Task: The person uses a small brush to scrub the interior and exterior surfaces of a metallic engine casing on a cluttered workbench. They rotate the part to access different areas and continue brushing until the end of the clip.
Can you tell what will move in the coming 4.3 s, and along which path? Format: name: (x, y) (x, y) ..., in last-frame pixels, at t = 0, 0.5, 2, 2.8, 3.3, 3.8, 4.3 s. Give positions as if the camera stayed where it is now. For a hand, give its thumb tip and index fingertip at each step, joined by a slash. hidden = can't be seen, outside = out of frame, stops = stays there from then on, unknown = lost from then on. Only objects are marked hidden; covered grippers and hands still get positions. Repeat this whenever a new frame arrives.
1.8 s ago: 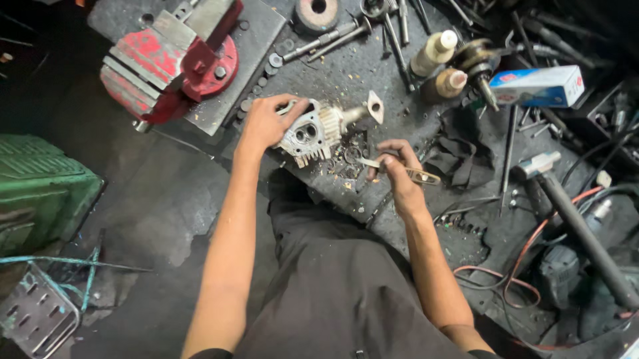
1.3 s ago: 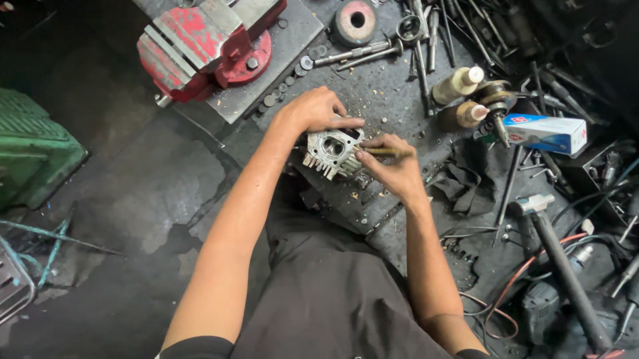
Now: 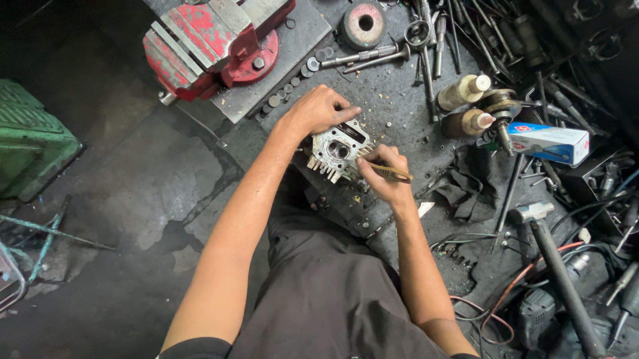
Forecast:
small yellow-handled brush tool: (387, 171) (385, 161) (366, 176) (360, 177) (362, 179) (363, 181) (358, 177)
right hand: (359, 160)/(368, 161) (361, 151)/(367, 150) (346, 158)/(351, 156) (342, 160)/(346, 158) stops

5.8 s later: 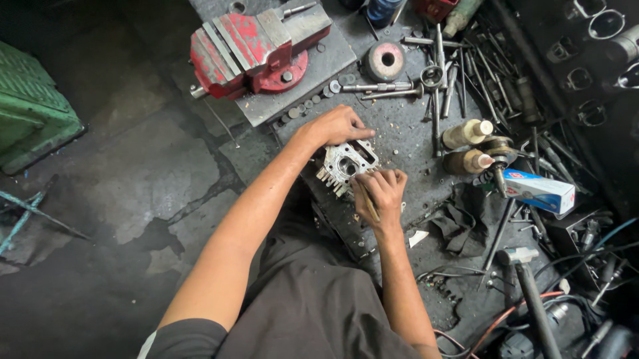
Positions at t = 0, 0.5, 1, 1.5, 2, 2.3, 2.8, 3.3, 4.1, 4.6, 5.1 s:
small yellow-handled brush tool: (367, 201) (368, 201) (369, 202) (378, 198) (375, 187) (374, 193) stops
left hand: (372, 137)/(359, 135) (372, 138)/(358, 136) (372, 138)/(358, 136) (371, 137)/(357, 134) (371, 137)/(357, 135) (371, 137)/(355, 135) (371, 137)/(352, 137) (372, 135)/(352, 135) (369, 132)/(354, 133) (356, 131)/(346, 133) (354, 131)/(345, 133)

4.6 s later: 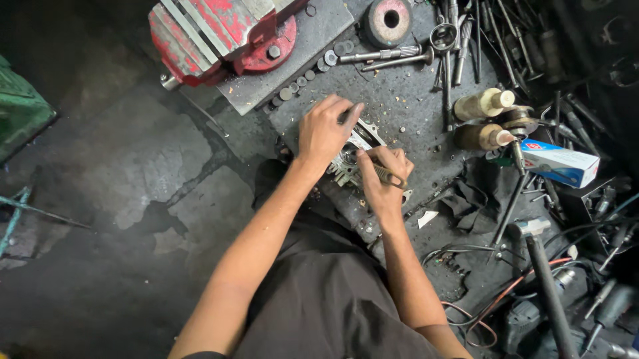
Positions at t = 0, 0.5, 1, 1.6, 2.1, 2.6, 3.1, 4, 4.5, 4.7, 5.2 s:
small yellow-handled brush tool: (386, 175) (383, 180) (389, 175) (389, 154) (392, 142) (380, 177) (382, 175) (396, 180) (374, 172) (387, 155) (374, 176)
left hand: (361, 107)/(349, 109) (358, 107)/(348, 108) (360, 106)/(349, 110) (360, 103)/(350, 105) (359, 103)/(349, 105) (356, 102)/(346, 106) stops
right hand: (360, 154)/(364, 158) (364, 153)/(368, 157) (364, 151)/(369, 157) (362, 141)/(368, 139) (356, 145)/(362, 141) (355, 149)/(359, 150) (357, 148)/(361, 150) (368, 160)/(371, 158) (357, 150)/(362, 153) (362, 144)/(365, 153) (361, 152)/(365, 163)

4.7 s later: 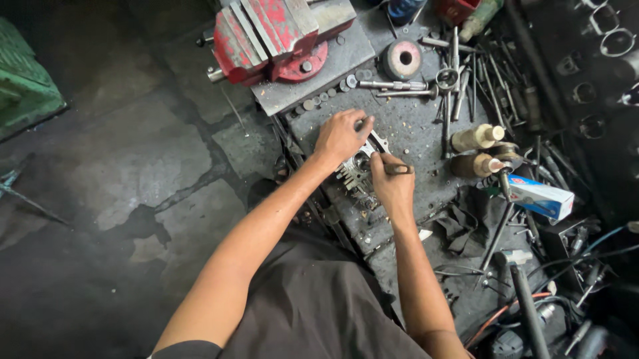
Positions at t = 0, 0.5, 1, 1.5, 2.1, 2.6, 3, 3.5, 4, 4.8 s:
silver finned engine casing: (361, 166) (362, 162) (363, 165) (362, 168) (363, 167) (363, 161) (367, 170) (387, 202) stops
small yellow-handled brush tool: (395, 169) (385, 184) (398, 170) (396, 149) (397, 166) (388, 162) (466, 244) (424, 229) (413, 222) (391, 228)
left hand: (372, 118)/(364, 121) (371, 117)/(363, 118) (371, 119)/(362, 120) (371, 119)/(362, 120) (370, 120)/(361, 121) (369, 118)/(361, 119) (376, 127)/(370, 125) (403, 180)/(394, 174) stops
right hand: (375, 157)/(376, 165) (375, 161)/(378, 171) (381, 150)/(380, 160) (373, 147)/(374, 154) (372, 157)/(378, 157) (364, 177)/(378, 193) (444, 222)/(434, 213) (404, 212)/(412, 219) (397, 205)/(408, 212) (385, 209)/(392, 212)

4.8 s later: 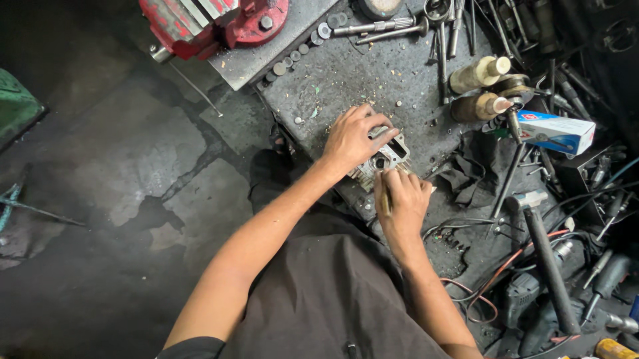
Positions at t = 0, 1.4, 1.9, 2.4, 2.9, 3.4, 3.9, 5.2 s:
small yellow-handled brush tool: (384, 195) (372, 205) (374, 200) (371, 206) (382, 203) (421, 179) (413, 172) (407, 156)
right hand: (376, 175)/(384, 178) (372, 178)/(378, 179) (373, 177)/(379, 182) (373, 181)/(378, 182) (379, 175)/(386, 190) (392, 160)/(397, 172) (390, 158)/(398, 169) (384, 156)/(395, 157)

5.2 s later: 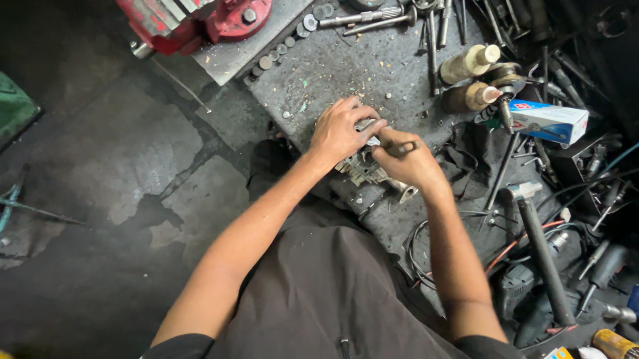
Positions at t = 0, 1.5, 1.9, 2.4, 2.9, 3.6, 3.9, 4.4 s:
silver finned engine casing: (364, 160) (371, 152) (370, 149) (371, 145) (369, 145) (370, 152) (378, 156) (379, 162)
small yellow-handled brush tool: (398, 149) (410, 180) (405, 176) (405, 185) (400, 193) (457, 173) (410, 193) (409, 191)
right hand: (374, 148)/(386, 149) (384, 164)/(392, 173) (382, 162)/(392, 163) (381, 165)/(389, 167) (381, 171)/(391, 174) (445, 160)/(452, 149) (394, 181)/(401, 177) (391, 175)/(393, 176)

